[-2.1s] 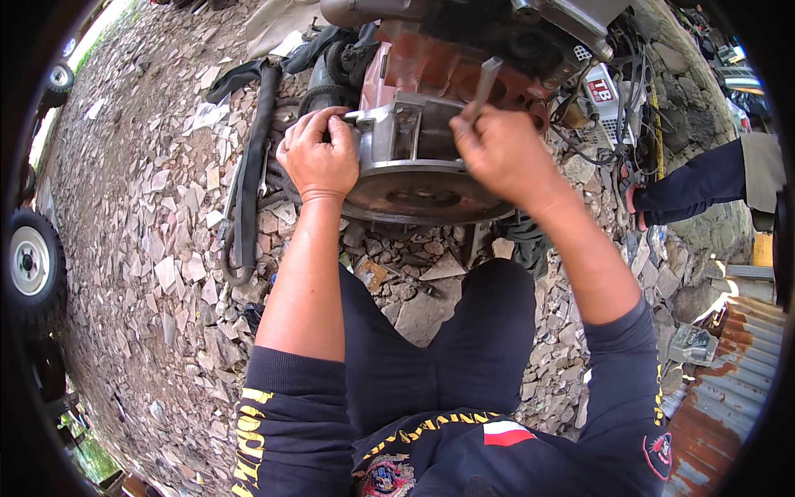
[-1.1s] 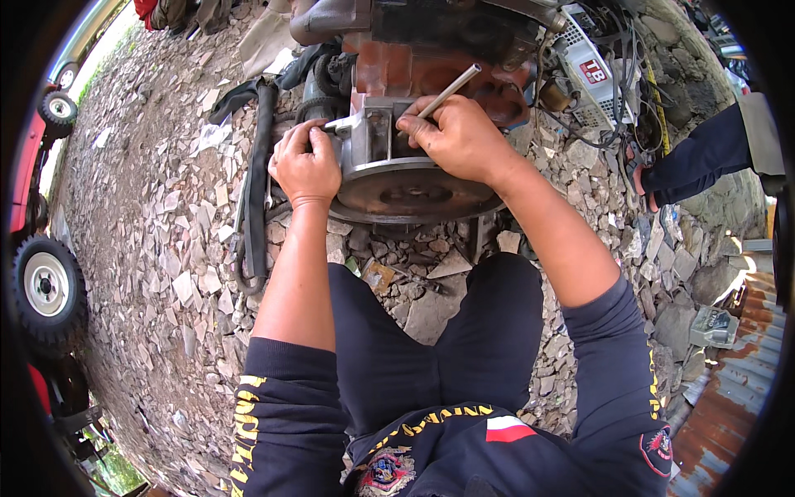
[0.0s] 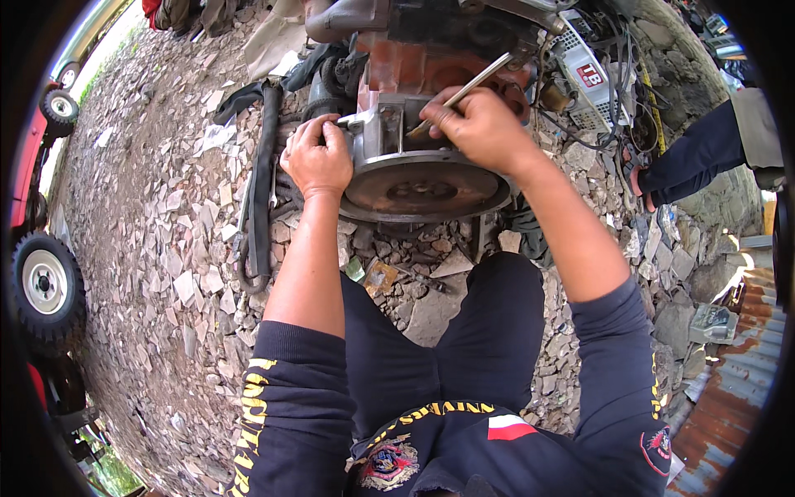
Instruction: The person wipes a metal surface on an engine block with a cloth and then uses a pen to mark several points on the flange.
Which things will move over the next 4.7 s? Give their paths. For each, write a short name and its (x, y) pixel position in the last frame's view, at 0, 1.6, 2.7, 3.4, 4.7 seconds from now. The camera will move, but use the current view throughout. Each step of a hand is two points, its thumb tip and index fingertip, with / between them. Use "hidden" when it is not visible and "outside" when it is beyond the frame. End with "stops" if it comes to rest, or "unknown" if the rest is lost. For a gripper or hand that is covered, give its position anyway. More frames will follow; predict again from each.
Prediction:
thin white-handled brush: (460, 94) (510, 247) hidden hidden hidden
dark green cloth rag: (530, 234) (537, 220) (485, 185) (484, 173) (485, 192)
left hand: (328, 123)/(332, 117) (309, 122)/(316, 117) (333, 125)/(339, 119) stops
right hand: (421, 113)/(423, 121) (575, 207)/(568, 206) (445, 153)/(417, 138) (450, 148)/(415, 141) (461, 150)/(444, 145)

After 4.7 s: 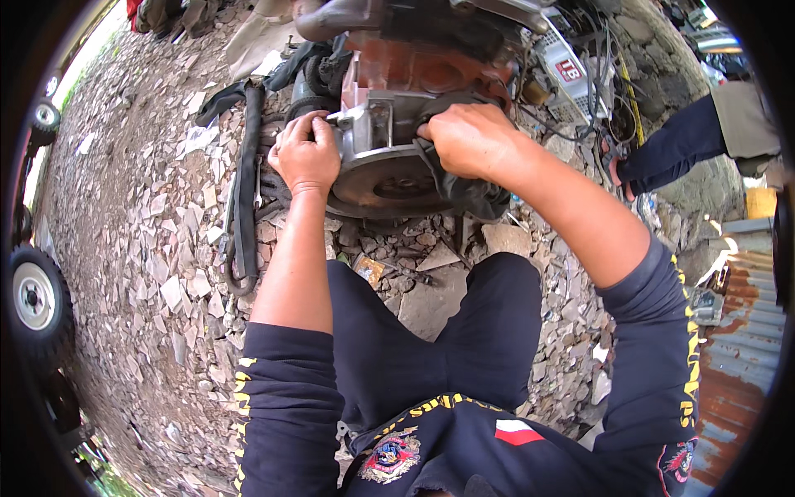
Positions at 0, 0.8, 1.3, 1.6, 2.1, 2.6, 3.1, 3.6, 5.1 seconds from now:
dark green cloth rag: (472, 184) (447, 183) (445, 168) (431, 165) (446, 169) (491, 143) (470, 180) (470, 175) (427, 166)
right hand: (449, 144)/(431, 139) (427, 153)/(398, 138) (435, 158)/(413, 152) (407, 140)/(397, 123) (439, 139)/(433, 119) (522, 109)/(515, 99) (457, 136)/(450, 127) (459, 127)/(445, 122) (417, 154)/(400, 134)

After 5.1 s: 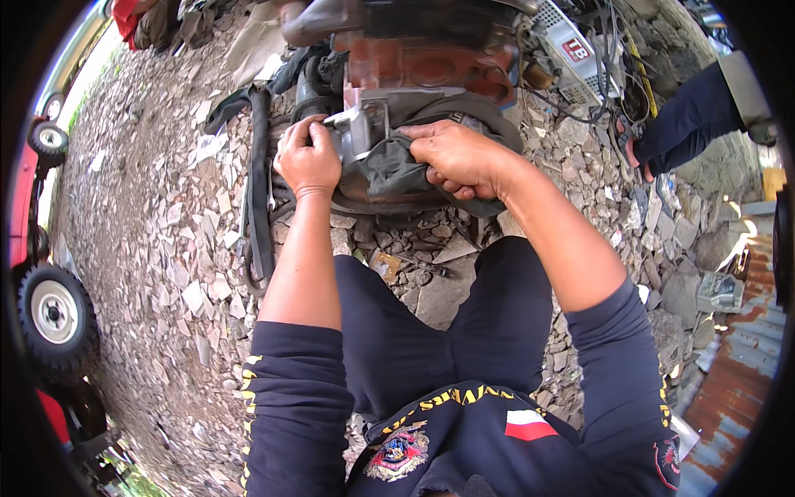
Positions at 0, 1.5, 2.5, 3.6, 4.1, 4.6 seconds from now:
dark green cloth rag: (429, 162) (461, 155) (524, 159) (566, 211) stops
left hand: (313, 122)/(316, 117) (316, 128)/(322, 122) (314, 127)/(320, 121) (292, 125)/(299, 119) (294, 134)/(301, 128) (297, 130)/(303, 125)
right hand: (414, 152)/(398, 132) (481, 158)/(470, 143) (565, 140)/(547, 124) (521, 194)/(521, 190) (517, 189)/(518, 189) (606, 138)/(602, 130)

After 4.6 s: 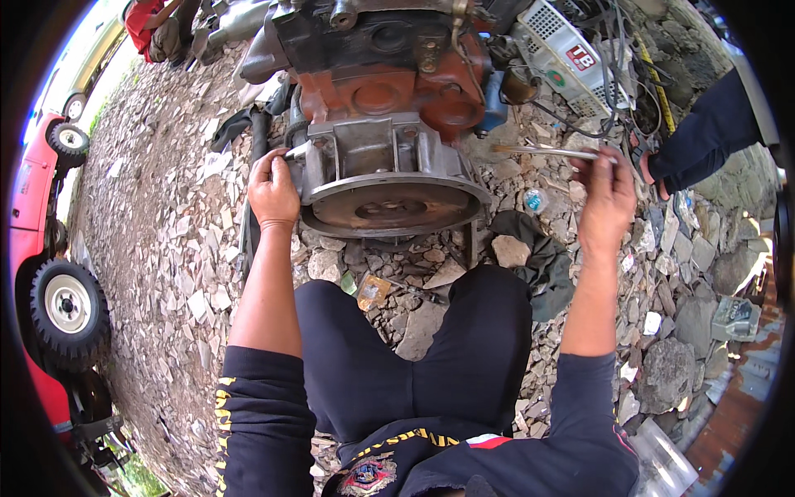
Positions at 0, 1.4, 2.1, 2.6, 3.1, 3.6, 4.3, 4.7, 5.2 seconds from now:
thin white-handled brush: (554, 152) (524, 123) (510, 147) (509, 137) (503, 130) (500, 135) (515, 136) (501, 149) (498, 142)
left hand: (276, 158)/(284, 152) (272, 158)/(280, 151) (271, 158)/(280, 152) (269, 160)/(280, 153) (268, 159)/(278, 153) (268, 158)/(278, 153) (263, 161)/(273, 154) (257, 160)/(265, 151) (253, 159)/(261, 152)
right hand: (602, 158)/(598, 148) (507, 125)/(504, 122) (505, 140)/(504, 140) (496, 142)/(495, 142) (499, 132)/(497, 130) (485, 148)/(482, 144) (501, 142)/(498, 141) (489, 145)/(488, 144) (483, 139)/(482, 138)

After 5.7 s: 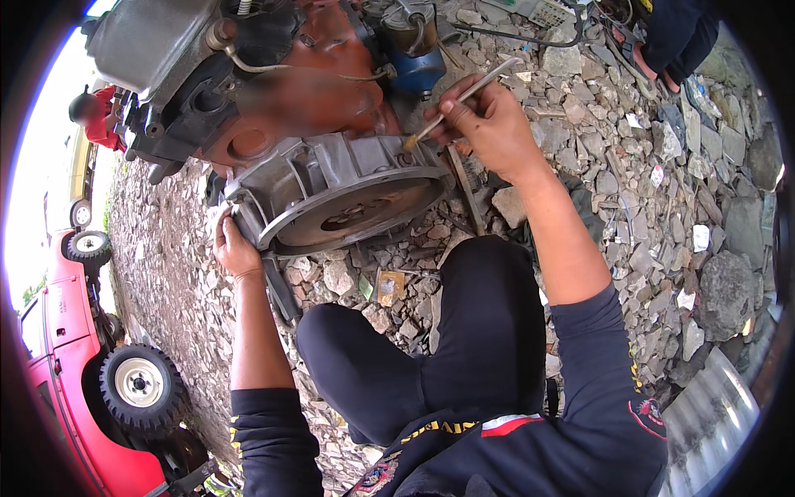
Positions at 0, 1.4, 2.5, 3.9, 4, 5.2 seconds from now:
thin white-handled brush: (460, 101) (384, 134) (312, 139) (286, 144) (280, 137) (296, 160)
left hand: (222, 220)/(228, 209) (229, 215)/(235, 205) (240, 207)/(245, 197) stops
right hand: (437, 104)/(438, 105) (352, 148)/(354, 138) (289, 162)/(306, 158) (275, 166)/(288, 156) (274, 165)/(287, 156) (284, 180)/(293, 164)

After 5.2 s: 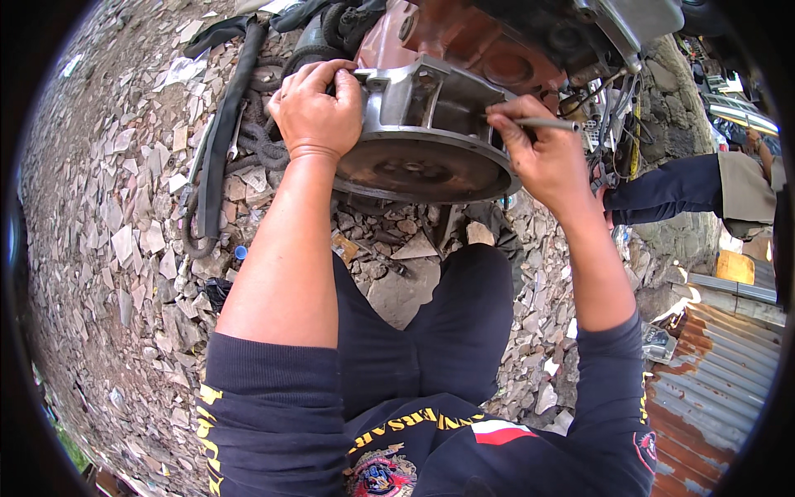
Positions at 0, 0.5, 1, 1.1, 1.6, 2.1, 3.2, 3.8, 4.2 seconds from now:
thin white-handled brush: (528, 122) (528, 138) (537, 138) (534, 138) (539, 131) (556, 124) (504, 84) hidden hidden
right hand: (497, 118)/(502, 113) (490, 132)/(494, 123) (497, 125)/(501, 118) (501, 122)/(505, 117) (508, 119)/(510, 112) (506, 111)/(510, 104) (490, 92)/(487, 85) (499, 95)/(497, 87) (498, 90)/(496, 85)

